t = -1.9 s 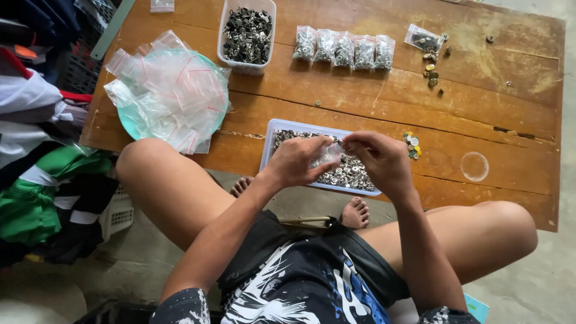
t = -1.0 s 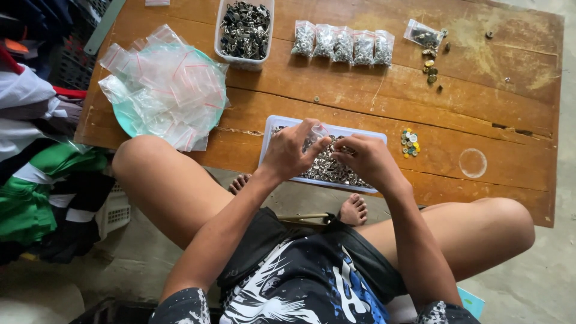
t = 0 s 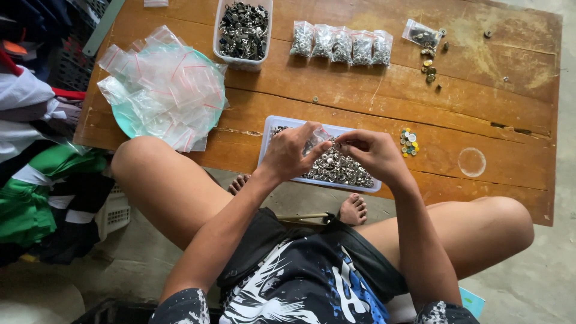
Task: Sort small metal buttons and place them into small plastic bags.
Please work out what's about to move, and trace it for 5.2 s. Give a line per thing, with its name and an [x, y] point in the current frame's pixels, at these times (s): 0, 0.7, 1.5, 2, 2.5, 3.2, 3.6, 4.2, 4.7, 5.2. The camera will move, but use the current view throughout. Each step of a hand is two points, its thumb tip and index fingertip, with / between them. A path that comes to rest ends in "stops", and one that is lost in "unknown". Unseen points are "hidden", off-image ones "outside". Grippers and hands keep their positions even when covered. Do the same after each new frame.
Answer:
small clear zip bag of metal buttons: [316, 140] [323, 153] [323, 154] [322, 156] [322, 154] [320, 143] [322, 144] [321, 143] [322, 145] [316, 139]
left hand: [329, 145]/[321, 132] [335, 161]/[330, 144] [335, 164]/[331, 147] [337, 163]/[333, 148] [337, 162]/[334, 146] [330, 152]/[325, 139] [330, 153]/[326, 135] [330, 152]/[325, 136] [330, 153]/[326, 137] [326, 147]/[323, 136]
right hand: [340, 149]/[336, 138] [342, 147]/[339, 139] [340, 150]/[333, 142] [340, 149]/[332, 145] [341, 152]/[331, 146] [339, 155]/[336, 139] [333, 151]/[338, 151] [337, 157]/[338, 149] [345, 145]/[341, 138] [343, 140]/[339, 134]

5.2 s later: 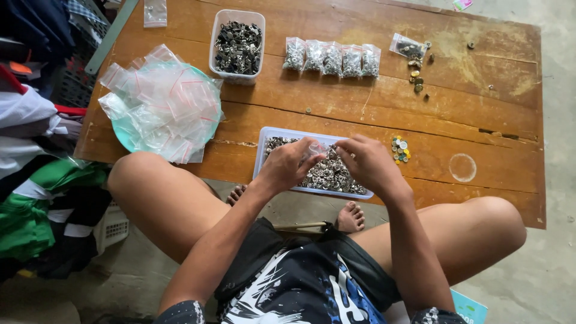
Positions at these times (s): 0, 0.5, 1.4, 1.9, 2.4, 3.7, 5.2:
small clear zip bag of metal buttons: [312, 151] [312, 154] [314, 154] [313, 154] [314, 154] [308, 153] [310, 167]
left hand: [322, 159]/[319, 147] [324, 161]/[318, 148] [324, 161]/[319, 148] [325, 162]/[320, 148] [323, 162]/[319, 148] [324, 161]/[318, 145] [325, 171]/[322, 162]
right hand: [338, 151]/[334, 145] [325, 168]/[324, 165] [336, 161]/[335, 160] [337, 164]/[333, 160] [339, 159]/[331, 153] [347, 147]/[334, 143] [332, 186]/[332, 181]

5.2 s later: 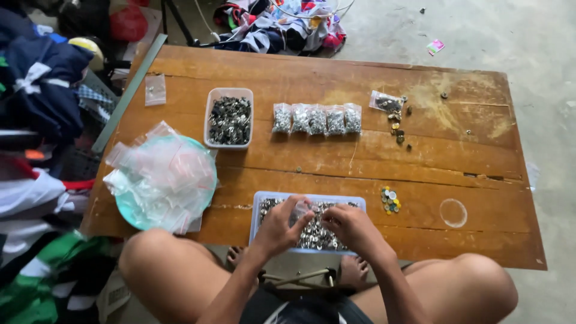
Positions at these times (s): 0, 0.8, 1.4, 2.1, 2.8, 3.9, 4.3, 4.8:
small clear zip bag of metal buttons: [300, 211] [306, 194] stops
left hand: [314, 215]/[311, 204] [319, 203]/[313, 187] [323, 208]/[315, 189] [321, 211]/[317, 180] [317, 208]/[318, 193] [320, 209]/[317, 204] stops
right hand: [324, 224]/[323, 220] [329, 203]/[328, 203] [328, 193]/[318, 186] [316, 201]/[312, 198] [323, 197]/[317, 193] [322, 200]/[315, 199] [319, 205]/[314, 204] [321, 198]/[315, 193]

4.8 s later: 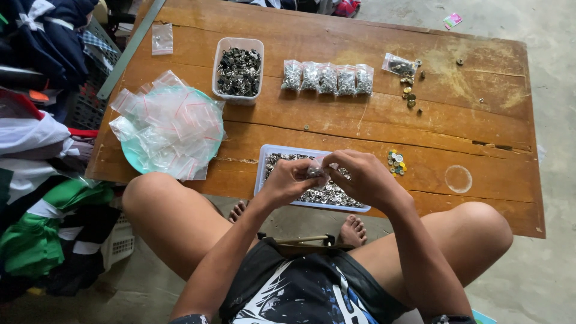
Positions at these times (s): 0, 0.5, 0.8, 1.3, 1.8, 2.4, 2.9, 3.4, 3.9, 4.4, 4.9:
small clear zip bag of metal buttons: [316, 171] [318, 172] [314, 170] [313, 171] [312, 173] [309, 167] [302, 165] [305, 167] [306, 167] [310, 172] [313, 175]
left hand: [331, 183]/[326, 177] [333, 188]/[330, 179] [328, 183]/[325, 174] [328, 179]/[321, 179] [330, 187]/[324, 177] [330, 177]/[317, 166] [322, 166]/[313, 160] [324, 170]/[315, 164] [326, 172]/[316, 164] [324, 179]/[317, 171] [329, 184]/[321, 173]
right hand: [330, 173]/[324, 167] [331, 172]/[325, 167] [330, 172]/[322, 166] [331, 172]/[323, 168] [329, 172]/[321, 167] [332, 159]/[326, 153] [315, 188]/[315, 182] [323, 181]/[323, 174] [333, 177]/[329, 175] [333, 166]/[328, 158] [331, 173]/[319, 168]

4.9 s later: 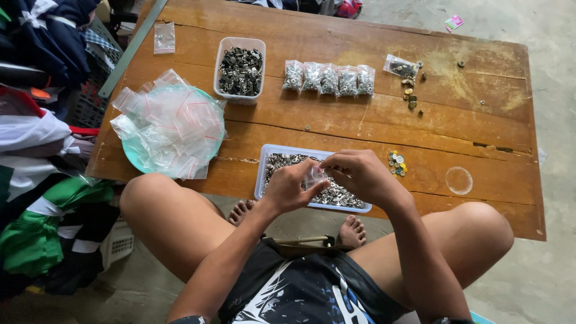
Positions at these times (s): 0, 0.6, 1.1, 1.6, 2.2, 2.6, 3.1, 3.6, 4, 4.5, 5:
left hand: [329, 185]/[321, 174] [330, 186]/[322, 175] [331, 185]/[322, 174] [331, 185]/[320, 173] [340, 178]/[326, 161] [330, 183]/[332, 163] [328, 187]/[325, 177] [324, 186]/[327, 179] [329, 184]/[331, 183] [330, 180]/[328, 184] [334, 184]/[330, 180]

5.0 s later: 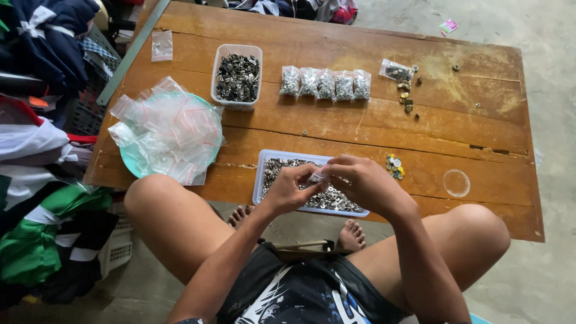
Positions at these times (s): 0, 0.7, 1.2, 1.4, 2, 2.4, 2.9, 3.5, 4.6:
left hand: [332, 187]/[328, 183] [327, 185]/[327, 182] [328, 192]/[327, 184] [326, 191]/[323, 183] [329, 188]/[323, 187] [324, 185]/[320, 191] [323, 183]/[320, 192] [328, 183]/[317, 190] [331, 188]/[332, 183]

